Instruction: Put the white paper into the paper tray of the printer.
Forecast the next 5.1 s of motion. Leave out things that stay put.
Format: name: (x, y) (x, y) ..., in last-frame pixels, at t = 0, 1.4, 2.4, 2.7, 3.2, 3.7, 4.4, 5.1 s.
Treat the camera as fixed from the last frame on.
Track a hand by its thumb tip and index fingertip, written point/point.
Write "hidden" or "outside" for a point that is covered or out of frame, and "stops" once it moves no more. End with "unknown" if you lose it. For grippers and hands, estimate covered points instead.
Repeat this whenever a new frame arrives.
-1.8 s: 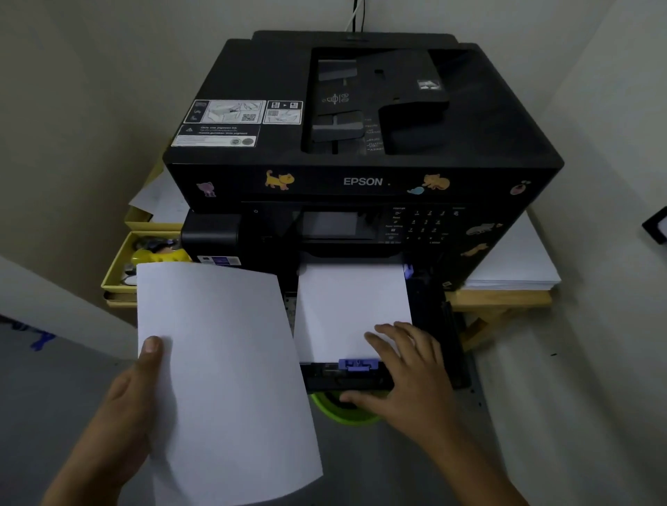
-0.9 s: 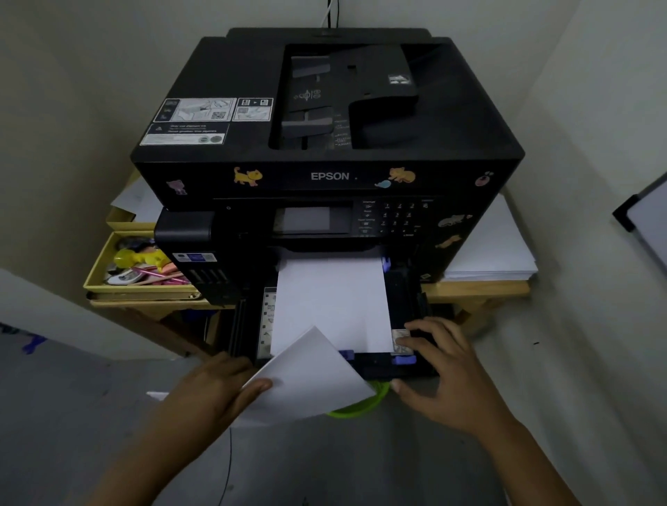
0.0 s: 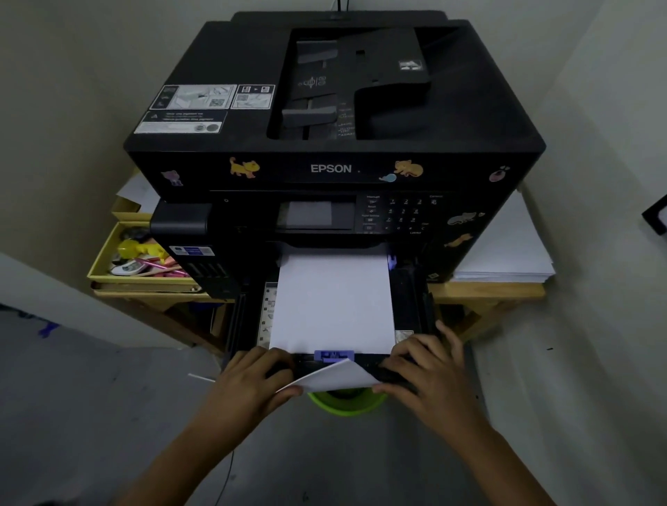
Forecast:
white paper sheets: (328, 378) (332, 376) (336, 380) (338, 380) (340, 364) (331, 304) (321, 290) (325, 285)
black printer paper tray: (333, 321) (335, 322) (332, 320) (333, 318) (333, 308) (332, 273) (335, 265) (336, 261)
left hand: (299, 383)/(289, 376) (301, 380)/(287, 378) (301, 382)/(287, 376) (301, 381)/(287, 377) (302, 364)/(287, 360) (301, 298)/(292, 295) (297, 284)/(284, 290) (297, 277)/(288, 280)
right hand: (376, 379)/(387, 362) (379, 378)/(389, 361) (378, 378)/(388, 362) (397, 381)/(390, 357) (397, 366)/(391, 344) (389, 307)/(385, 291) (386, 282)/(418, 264) (383, 275)/(410, 239)

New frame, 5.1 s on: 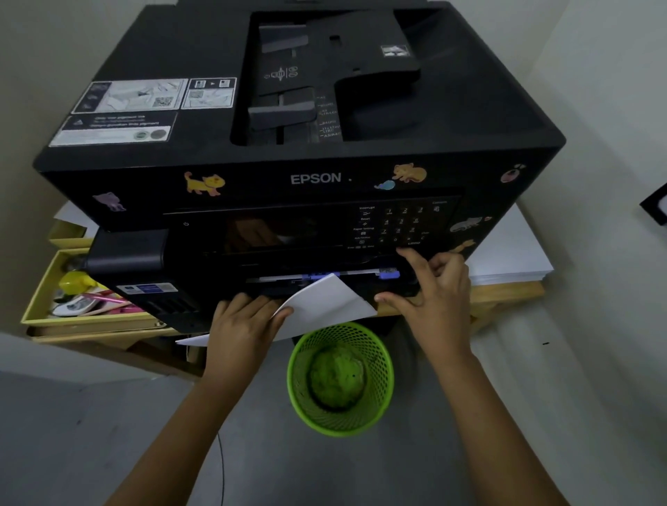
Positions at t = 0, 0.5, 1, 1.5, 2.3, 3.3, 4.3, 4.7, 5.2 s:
white paper sheets: (315, 309) (305, 305) (306, 313) (265, 371) (233, 368) (223, 328) (218, 372) (217, 384) (235, 386)
black printer paper tray: (325, 282) (349, 267) (349, 270) (326, 274) stops
black printer paper tray: hidden hidden hidden (325, 292) (326, 293) (326, 297) (330, 352) (335, 385) (351, 406)
left hand: (281, 303)/(271, 306) (282, 288)/(274, 294) (284, 302)/(278, 301) (243, 350)/(246, 353) (205, 349)/(213, 350) (189, 316)/(200, 311) (161, 348)/(173, 370) (150, 359)/(167, 375) (170, 349)/(187, 350)
right hand: (380, 292)/(406, 249) (379, 277)/(408, 252) (386, 282)/(410, 250) (346, 305)/(349, 299) (337, 281)/(339, 291) (335, 286)/(342, 304) (345, 361)/(345, 370) (349, 393)/(345, 397) (351, 413)/(350, 419)

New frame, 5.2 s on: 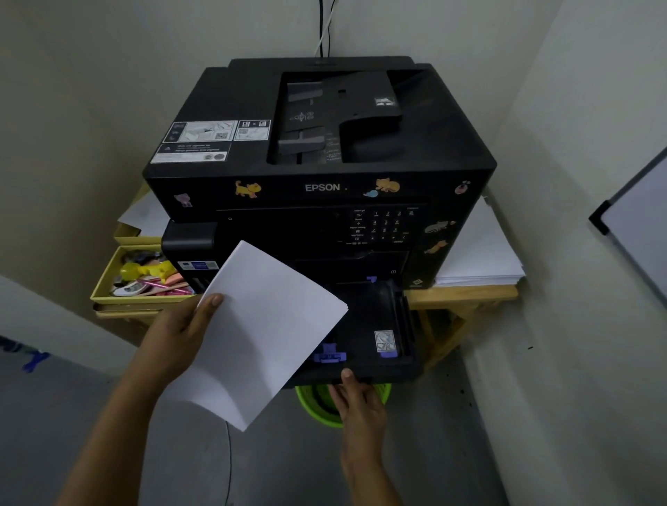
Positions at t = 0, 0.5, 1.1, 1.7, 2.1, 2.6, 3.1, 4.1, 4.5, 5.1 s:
white paper sheets: (258, 334) (265, 326) (302, 356) (325, 367) (330, 351) (331, 339) (330, 325) (327, 317) stops
left hand: (216, 300)/(226, 306) (221, 292)/(233, 308) (253, 311)/(269, 323) (276, 320)/(282, 335) (282, 309)/(278, 318) (284, 299)/(283, 312) (282, 293)/(284, 303) (280, 332)/(275, 321) (280, 328)/(275, 313) (289, 325)/(278, 312)
right hand: (345, 375)/(345, 382) (372, 371)/(374, 383) (349, 343)/(351, 327) (365, 345)/(360, 338) (366, 323)/(359, 325) (364, 313)/(362, 313) (362, 300)/(361, 298) (375, 330)/(373, 320) (374, 320)/(374, 310) (368, 313)/(375, 301)

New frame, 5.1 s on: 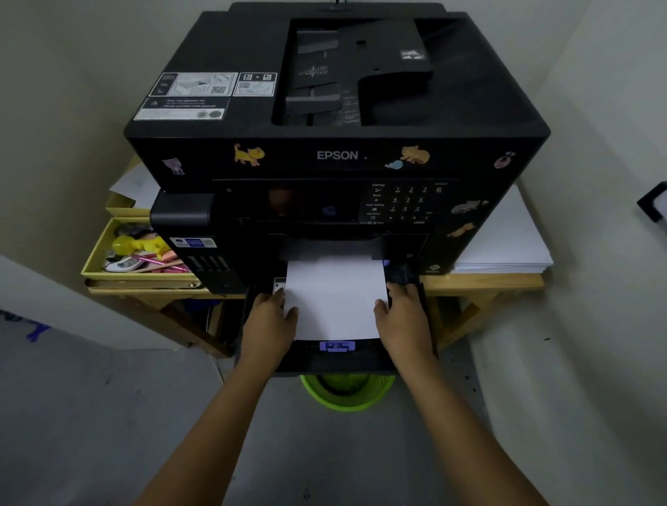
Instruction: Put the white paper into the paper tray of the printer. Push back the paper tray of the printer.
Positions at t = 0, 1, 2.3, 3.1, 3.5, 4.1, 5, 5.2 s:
black printer paper tray: (336, 318) (336, 318) (337, 314) (335, 298) (336, 278) (337, 266) stops
left hand: (294, 310)/(282, 295) (308, 328)/(291, 294) (279, 362)/(275, 335) (284, 330)/(275, 311) (285, 298)/(278, 281) (286, 271)/(275, 235) stops
right hand: (380, 300)/(388, 287) (361, 322)/(377, 283) (396, 362)/(401, 331) (392, 332)/(396, 306) (388, 294)/(399, 276) (385, 278)/(410, 232) (392, 267)/(409, 229) (392, 261)/(408, 228)

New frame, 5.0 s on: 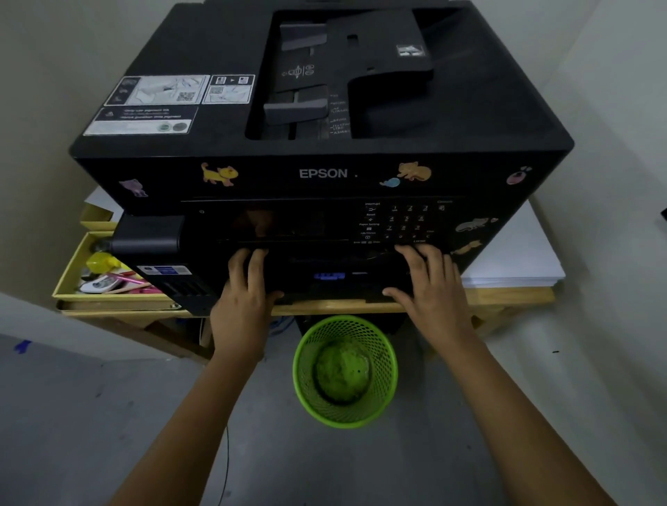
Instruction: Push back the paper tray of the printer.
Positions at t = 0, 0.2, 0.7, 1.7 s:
left hand: (277, 294)/(259, 254) (277, 291)/(261, 256) (278, 282)/(260, 254) (297, 293)/(260, 249)
right hand: (390, 287)/(408, 245) (390, 279)/(408, 244) (390, 274)/(408, 245) (379, 303)/(408, 245)

